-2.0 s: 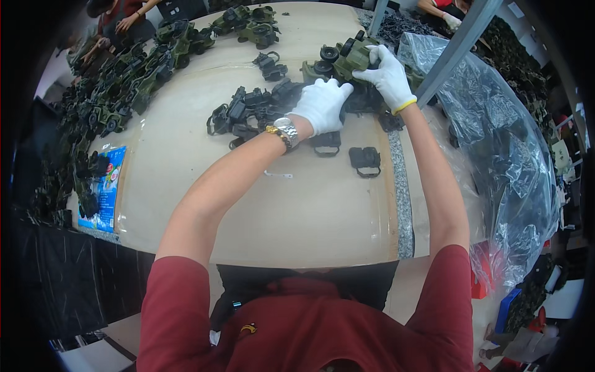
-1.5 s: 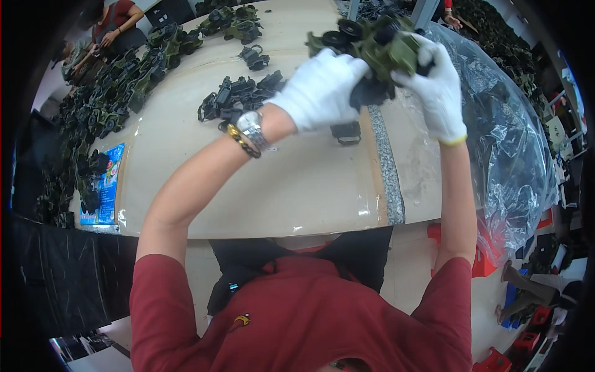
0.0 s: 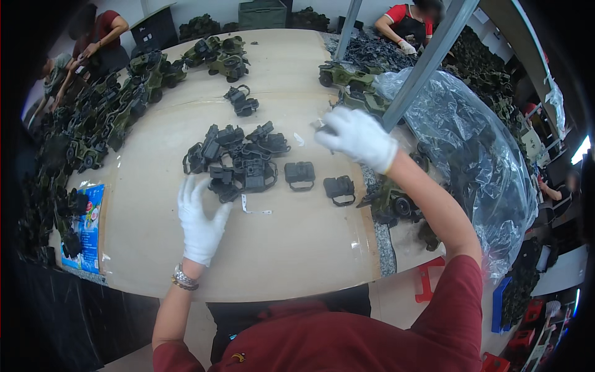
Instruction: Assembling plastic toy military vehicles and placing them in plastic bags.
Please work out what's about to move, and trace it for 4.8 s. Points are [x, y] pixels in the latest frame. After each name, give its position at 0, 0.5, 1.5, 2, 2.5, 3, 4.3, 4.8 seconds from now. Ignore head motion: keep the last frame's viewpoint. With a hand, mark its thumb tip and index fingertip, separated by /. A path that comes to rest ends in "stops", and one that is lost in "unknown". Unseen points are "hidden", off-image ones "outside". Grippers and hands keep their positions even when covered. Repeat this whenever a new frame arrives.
green toy military quad bike: hidden hidden [267, 229] [238, 253] [231, 248] [244, 238] [243, 241] [230, 234]
black plastic seat with rack: [339, 190] [339, 190] [324, 207] [316, 215] [316, 232] [309, 257] [294, 269] [294, 276]
left hand: [224, 207]/[206, 178] [225, 169]/[199, 148] [258, 229]/[283, 202] [240, 249]/[249, 238] [236, 244]/[243, 230] [272, 250]/[267, 236] [242, 237]/[262, 224] [251, 250]/[240, 229]
right hand: [334, 138]/[321, 134] [465, 49]/[469, 44] [294, 226]/[282, 206] [320, 227]/[320, 201] [329, 251]/[317, 218] [297, 276]/[293, 230] [271, 297]/[281, 255] [276, 291]/[295, 226]

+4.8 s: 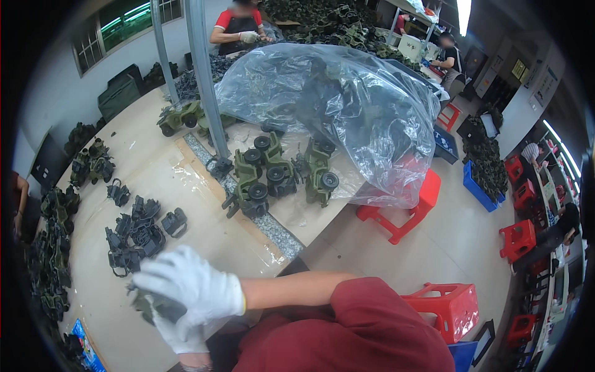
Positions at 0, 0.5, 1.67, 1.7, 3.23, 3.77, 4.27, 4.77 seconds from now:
green toy military quad bike: [249, 183] [255, 176] [152, 302] [151, 299] [140, 303] [138, 286] [101, 270] [71, 252]
black plastic seat with rack: [174, 222] [174, 222] [198, 231] [199, 232] [171, 292] [158, 275] hidden hidden
left hand: [173, 303]/[160, 292] [125, 294]/[128, 279] [141, 316]/[151, 281] [143, 312]/[149, 278] [140, 293]/[144, 269] [126, 282]/[134, 266] [113, 277]/[101, 273] [151, 269]/[140, 261]
right hand: [181, 323]/[148, 269] [249, 203]/[244, 181] [205, 242]/[189, 222] [204, 244]/[187, 224] [200, 342]/[153, 275] [172, 301]/[148, 251] [200, 152]/[205, 147] [199, 166]/[202, 160]

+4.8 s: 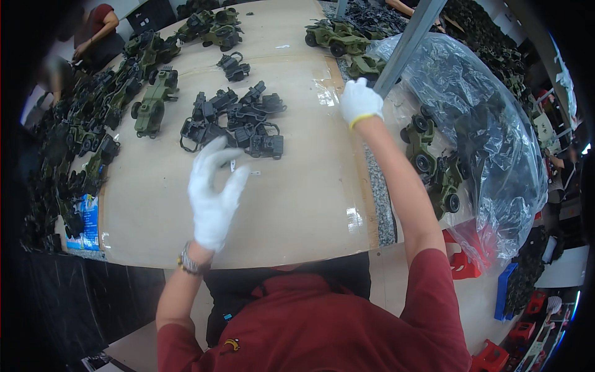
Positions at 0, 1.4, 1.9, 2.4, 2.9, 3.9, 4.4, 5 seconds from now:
green toy military quad bike: [366, 68] [334, 72] [281, 142] [301, 182] [316, 182] [246, 196] [262, 194] [252, 194]
black plastic seat with rack: hidden hidden hidden [383, 155] [355, 200] [348, 201] [331, 224] [317, 233]
left hand: [244, 168]/[237, 152] [334, 87]/[320, 76] [284, 165]/[262, 142] [297, 181]/[272, 182] [325, 177]/[320, 173] [267, 202]/[272, 188] [293, 221]/[296, 201] [279, 215]/[286, 195]
right hand: [345, 98]/[348, 93] [354, 88]/[353, 88] [345, 78]/[348, 71] [377, 142]/[382, 124] [335, 212]/[349, 183] [339, 217]/[345, 185] [312, 244]/[319, 198] [307, 271]/[312, 197]

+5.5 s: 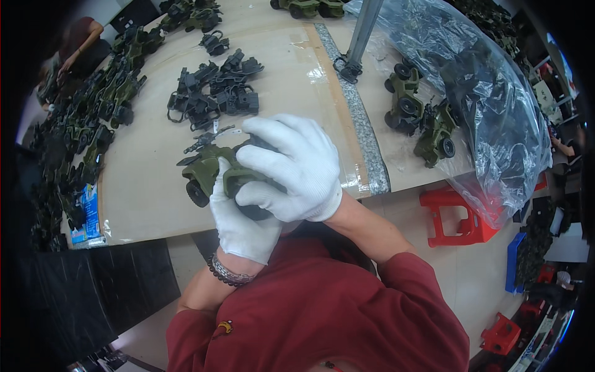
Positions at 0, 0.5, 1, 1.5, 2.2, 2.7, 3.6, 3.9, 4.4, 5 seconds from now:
green toy military quad bike: [404, 98] [405, 90] [367, 137] [222, 145] [232, 128] [235, 127] [206, 142] [91, 129] stops
green toy military quad bike: [228, 172] [90, 110] hidden hidden hidden hidden hidden hidden hidden hidden
green toy military quad bike: hidden hidden hidden hidden hidden hidden outside outside outside [138, 99]
black plastic seat with rack: [347, 69] [347, 69] [347, 69] [340, 67] [298, 155] [294, 158] [202, 98] hidden hidden hidden
black plastic seat with rack: [214, 43] [214, 43] [214, 43] [214, 43] [214, 43] [214, 43] [214, 43] [214, 43] [214, 43] [236, 43]
left hand: [218, 164]/[249, 149] [71, 133]/[91, 119] [319, 129]/[339, 87] [208, 136]/[228, 122] [250, 135]/[247, 121] [261, 139]/[255, 123] [176, 124]/[201, 114] [75, 140]/[97, 123] [195, 94]/[196, 87] [140, 104]/[146, 99]
right hand: [244, 198]/[246, 152] [392, 107]/[416, 92] [369, 112]/[364, 100] [325, 78]/[336, 69] [290, 178]/[280, 127] [280, 194]/[281, 128] [210, 137]/[206, 68] [295, 7]/outside [288, 0]/outside [210, 45]/[214, 32]

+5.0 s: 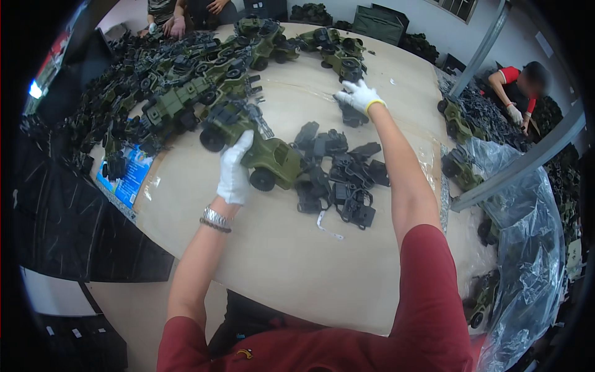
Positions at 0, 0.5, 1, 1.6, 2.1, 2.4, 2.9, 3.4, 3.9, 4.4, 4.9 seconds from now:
green toy military quad bike: [251, 146] [300, 166] [295, 269] [334, 299] [335, 307] [338, 336] [326, 304] hidden hidden hidden hidden
green toy military quad bike: [462, 170] [462, 170] [462, 170] [462, 170] [462, 170] [462, 170] [462, 170] [453, 159] [369, 198] [300, 266] [310, 271]
black plastic seat with rack: [352, 112] [365, 138] [415, 263] [408, 285] [379, 302] [369, 305] [353, 259] hidden hidden hidden hidden
left hand: [241, 136]/[248, 130] [285, 134]/[306, 136] [248, 202]/[292, 191] [342, 267]/[351, 256] [347, 292]/[351, 268] [319, 276]/[344, 258] [289, 250]/[319, 239] [142, 120]/[150, 100] [373, 235]/[356, 181] [286, 245]/[308, 233] [307, 256]/[326, 243]
right hand: [328, 100]/[335, 85] [363, 145]/[365, 128] [422, 273]/[415, 264] [391, 307]/[408, 273] [357, 332]/[374, 294] [338, 356]/[372, 307] [320, 306]/[351, 266] [443, 159]/[450, 134] [381, 179]/[397, 125] [393, 226]/[404, 213] [385, 231]/[397, 205]

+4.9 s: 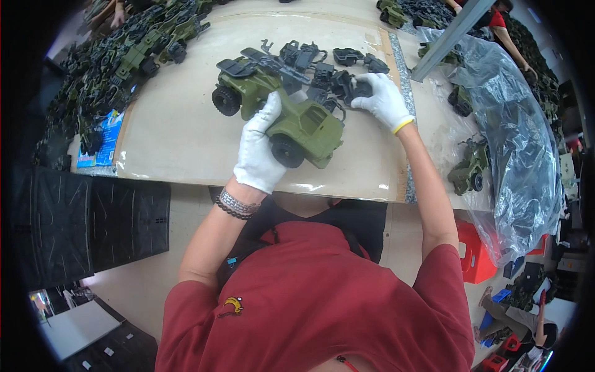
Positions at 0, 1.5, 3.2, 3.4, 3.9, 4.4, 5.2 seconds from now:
green toy military quad bike: [277, 110] [270, 78] hidden hidden hidden hidden hidden
green toy military quad bike: [393, 13] [393, 13] [270, 103] [260, 116] [278, 104] [280, 98] [291, 92]
black plastic seat with rack: [348, 88] [307, 45] hidden hidden hidden hidden hidden
black plastic seat with rack: [376, 64] [376, 64] [383, 64] [388, 81] [379, 108] [342, 139] [352, 143]
left hand: [271, 94]/[290, 88] [258, 71]/[290, 63] [265, 84]/[279, 82] [257, 100]/[274, 95] [285, 96]/[297, 93] [308, 109]/[307, 100] [316, 110]/[314, 96]
right hand: [356, 100]/[363, 77] [280, 100]/[291, 54] [378, 66]/[385, 53] [393, 71]/[389, 67] [370, 117]/[378, 94] [333, 155]/[336, 103] [337, 164]/[351, 107]

